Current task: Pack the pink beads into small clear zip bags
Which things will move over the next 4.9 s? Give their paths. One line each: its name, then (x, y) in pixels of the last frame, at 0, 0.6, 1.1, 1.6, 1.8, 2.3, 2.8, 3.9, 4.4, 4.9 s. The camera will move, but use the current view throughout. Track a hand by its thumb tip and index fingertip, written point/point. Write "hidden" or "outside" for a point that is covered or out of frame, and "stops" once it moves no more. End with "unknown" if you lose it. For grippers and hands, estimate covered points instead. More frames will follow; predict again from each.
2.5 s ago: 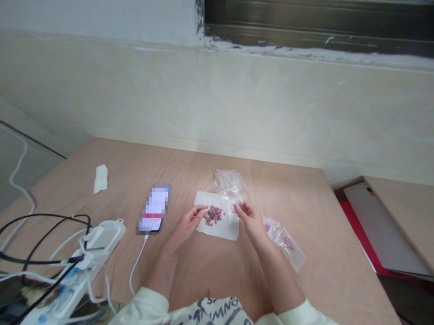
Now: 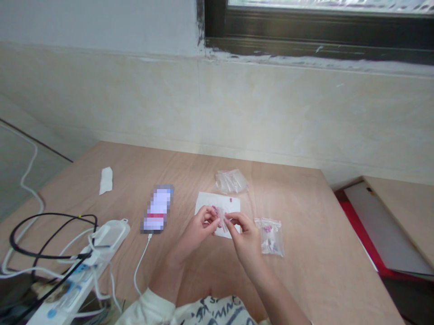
small clear zip bag: (221, 221) (216, 221) (219, 234) (223, 226) (221, 229) (212, 222) (203, 220) (203, 216) (203, 215) (213, 225)
left hand: (220, 220)/(220, 220) (218, 221)/(214, 226) (221, 229)/(217, 236) (218, 229)/(214, 237) (219, 232)/(214, 241) (201, 221)/(202, 228) (194, 219)/(194, 222) (198, 216)/(194, 218) (198, 217)/(195, 219) (202, 221)/(204, 218)
right hand: (228, 220)/(225, 218) (223, 222)/(221, 223) (221, 227)/(224, 234) (222, 230)/(220, 232) (223, 232)/(220, 234) (218, 218)/(219, 218) (212, 222)/(215, 225) (213, 220)/(215, 221) (214, 221)/(214, 216) (225, 214)/(223, 215)

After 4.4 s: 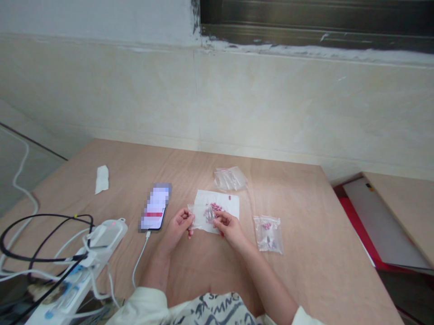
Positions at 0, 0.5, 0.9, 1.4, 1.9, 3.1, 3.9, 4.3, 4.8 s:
small clear zip bag: (236, 177) (236, 177) (236, 177) (236, 177) (236, 177) (235, 175) (255, 179) (233, 201) (223, 218)
small clear zip bag: (201, 215) (211, 225) (214, 229) (213, 228) (218, 225) (208, 197) (226, 173) stops
left hand: (196, 216)/(193, 218) (200, 220)/(202, 217) (208, 217)/(208, 220) (212, 218)/(210, 223) (216, 218)/(214, 224) (206, 204)/(205, 207) (229, 180)/(223, 176) (222, 197)/(223, 200) (224, 221)/(216, 227)
right hand: (213, 220)/(213, 215) (224, 213)/(222, 214) (222, 216)/(224, 220) (220, 216)/(222, 220) (221, 216)/(224, 220) (235, 182)/(237, 179) (265, 184)/(260, 182) (243, 198)/(238, 198) (222, 213)/(225, 220)

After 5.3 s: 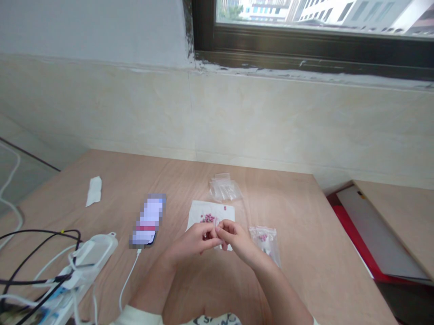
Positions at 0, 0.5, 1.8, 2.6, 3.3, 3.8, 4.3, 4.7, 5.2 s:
small clear zip bag: (218, 235) (216, 238) (208, 230) (197, 226) (203, 228) (215, 238) (215, 239) (214, 240) (216, 237)
left hand: (221, 240)/(212, 246) (219, 233)/(214, 245) (194, 231)/(195, 238) (185, 229)/(184, 233) (189, 231)/(192, 232) (208, 228)/(209, 232) (211, 227)/(210, 233) stops
right hand: (216, 228)/(219, 236) (217, 234)/(219, 241) (216, 227)/(218, 223) (209, 231)/(213, 234) (221, 223)/(217, 223) (226, 225)/(227, 229) (222, 224)/(224, 228) (217, 227)/(221, 231) (217, 227)/(219, 229)

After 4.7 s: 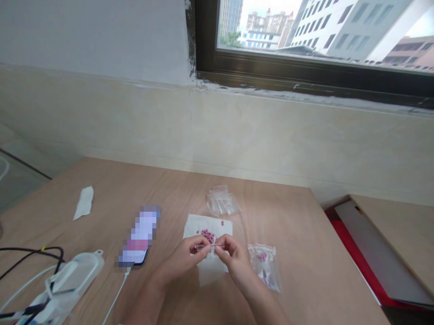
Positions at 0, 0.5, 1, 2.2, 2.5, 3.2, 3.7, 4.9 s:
small clear zip bag: (211, 263) (213, 259) (216, 254) (234, 203) stops
small clear zip bag: (264, 265) (264, 265) (264, 265) (258, 263) (214, 260) (211, 267) (209, 264) (204, 254)
left hand: (210, 246)/(208, 255) (211, 245)/(210, 254) (210, 241)/(206, 248) (197, 246)/(199, 255) (211, 255)/(209, 264) (216, 268)/(207, 273) (212, 258)/(207, 268) (193, 250)/(193, 261)
right hand: (214, 246)/(218, 251) (214, 246)/(216, 249) (220, 240)/(219, 246) (262, 262)/(258, 255) (224, 268)/(210, 261) (208, 258)/(213, 271) (211, 255)/(215, 268) (211, 246)/(211, 244)

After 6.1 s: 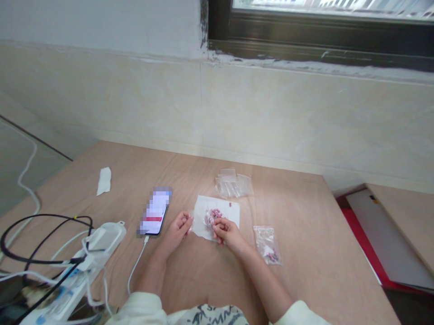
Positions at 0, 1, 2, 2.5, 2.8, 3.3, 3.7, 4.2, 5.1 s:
small clear zip bag: (202, 224) (204, 221) (218, 233) (216, 233) (216, 234) (219, 237) (219, 228) (249, 187) (249, 187)
small clear zip bag: (267, 245) (267, 245) (267, 245) (267, 245) (267, 245) (267, 245) (267, 245) (267, 245) (226, 251)
left hand: (193, 217)/(191, 221) (196, 222)/(193, 224) (214, 223)/(212, 228) (213, 222)/(210, 227) (218, 222)/(213, 230) (221, 224)/(218, 232) (214, 216)/(210, 225) (205, 218)/(207, 225) (218, 243)/(220, 252)
right hand: (212, 226)/(214, 226) (218, 224)/(218, 223) (229, 222)/(231, 224) (227, 224)/(230, 226) (225, 223)/(223, 225) (226, 224)/(226, 227) (226, 226)/(226, 231) (257, 203)/(266, 200) (233, 253)/(225, 255)

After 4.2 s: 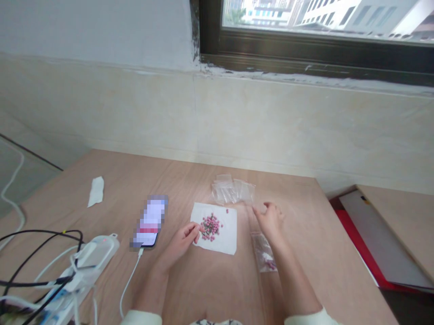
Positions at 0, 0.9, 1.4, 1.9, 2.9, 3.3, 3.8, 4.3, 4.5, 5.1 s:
small clear zip bag: (264, 254) (223, 265) (209, 286) (209, 288) (208, 240) (198, 231) (198, 231) (200, 228) (201, 228) (204, 227)
left hand: (201, 226)/(203, 234) (215, 252)/(217, 261) (212, 273)/(204, 276) (210, 263)/(202, 271) (197, 237)/(196, 246) (190, 233)/(188, 239) (190, 234)/(187, 236) (191, 227)/(186, 226) (192, 226)/(189, 226) (194, 223)/(191, 223)
right hand: (253, 209)/(262, 205) (231, 262)/(222, 264) (210, 268)/(214, 278) (211, 263)/(217, 277) (216, 233)/(218, 231) (207, 235)/(212, 238) (210, 234)/(213, 237) (211, 234)/(214, 237) stops

